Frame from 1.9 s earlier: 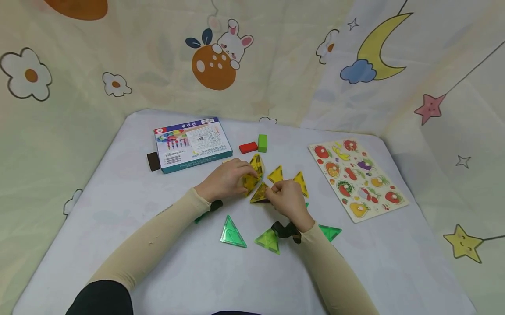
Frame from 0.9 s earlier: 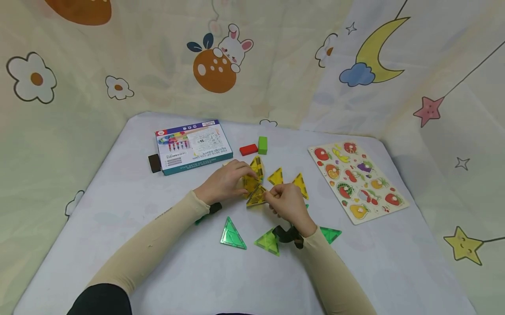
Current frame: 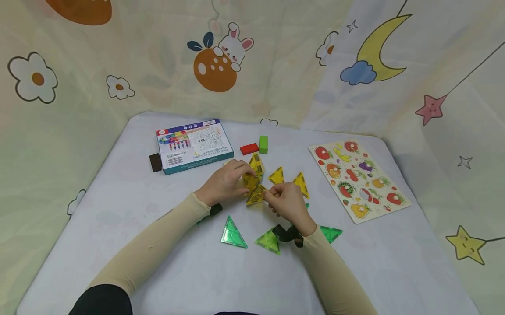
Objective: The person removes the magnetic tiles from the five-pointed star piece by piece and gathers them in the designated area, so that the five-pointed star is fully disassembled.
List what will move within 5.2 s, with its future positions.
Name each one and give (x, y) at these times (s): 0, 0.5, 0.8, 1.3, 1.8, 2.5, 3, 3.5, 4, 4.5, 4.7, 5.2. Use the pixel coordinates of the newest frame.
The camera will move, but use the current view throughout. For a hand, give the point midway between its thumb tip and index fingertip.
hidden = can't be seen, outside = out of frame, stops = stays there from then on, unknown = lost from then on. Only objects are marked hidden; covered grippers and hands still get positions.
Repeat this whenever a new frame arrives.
yellow triangular magnetic tile: (256, 197) (255, 197) (253, 194) (249, 201) (260, 201) (263, 216) stops
purple triangular magnetic tile: hidden hidden hidden (231, 200) (225, 188) (219, 192) stops
left hand: (253, 185) (252, 180) (249, 182) (244, 191) (229, 186) (224, 191) (243, 172) (255, 165) (253, 169) (251, 178) (249, 180) (248, 183)
right hand: (268, 199) (267, 198) (265, 198) (261, 201) (269, 198) (271, 207) (262, 193) (254, 196) (261, 196) (268, 193) stops

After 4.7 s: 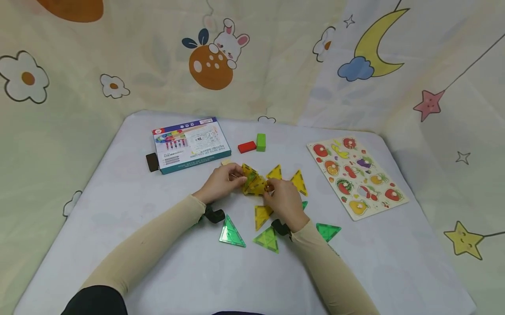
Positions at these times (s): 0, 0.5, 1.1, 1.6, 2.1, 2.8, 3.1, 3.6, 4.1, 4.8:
yellow triangular magnetic tile: (260, 185) (259, 184) (259, 185) (260, 185) (261, 186) (270, 182) (307, 183) (322, 199) stops
left hand: (247, 178) (246, 182) (256, 189) (259, 184) stops
right hand: (266, 190) (265, 188) (265, 188) (265, 188) (265, 188) (273, 187) (309, 189) (327, 203) (278, 183) (257, 183)

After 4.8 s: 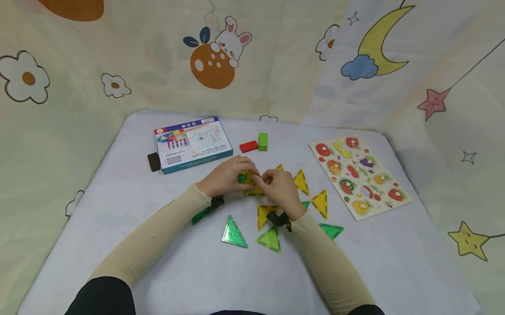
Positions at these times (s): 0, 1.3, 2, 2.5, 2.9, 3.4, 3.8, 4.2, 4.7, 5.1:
yellow triangular magnetic tile: hidden (259, 189) (265, 190) (257, 193) (248, 193) (187, 193) (165, 203) stops
yellow triangular magnetic tile: (255, 188) (263, 186) (269, 185) (265, 188) (263, 190) (261, 236) (251, 277) (247, 287) stops
green triangular magnetic tile: (241, 179) (238, 181) (248, 182) (242, 189) stops
left hand: (257, 183) (251, 184) (260, 178) (260, 181) (250, 194) (192, 190) (170, 199) (194, 191) (248, 173) (247, 177)
right hand: (259, 183) (274, 187) (282, 189) (278, 191) (274, 187) (269, 226) (251, 266) (245, 267) (261, 191) (256, 182)

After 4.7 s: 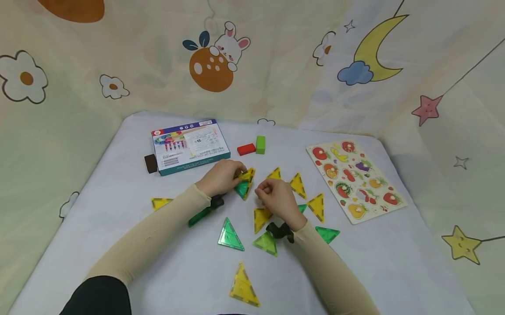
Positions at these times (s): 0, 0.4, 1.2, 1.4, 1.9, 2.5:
yellow triangular magnetic tile: (245, 177) (243, 178) (240, 181) (237, 182) (239, 181) (219, 198)
left hand: (245, 176) (244, 179) (240, 188) (238, 189) (240, 188) (220, 197)
right hand: (258, 193) (253, 185) (263, 180) (258, 176) (251, 188) (251, 194)

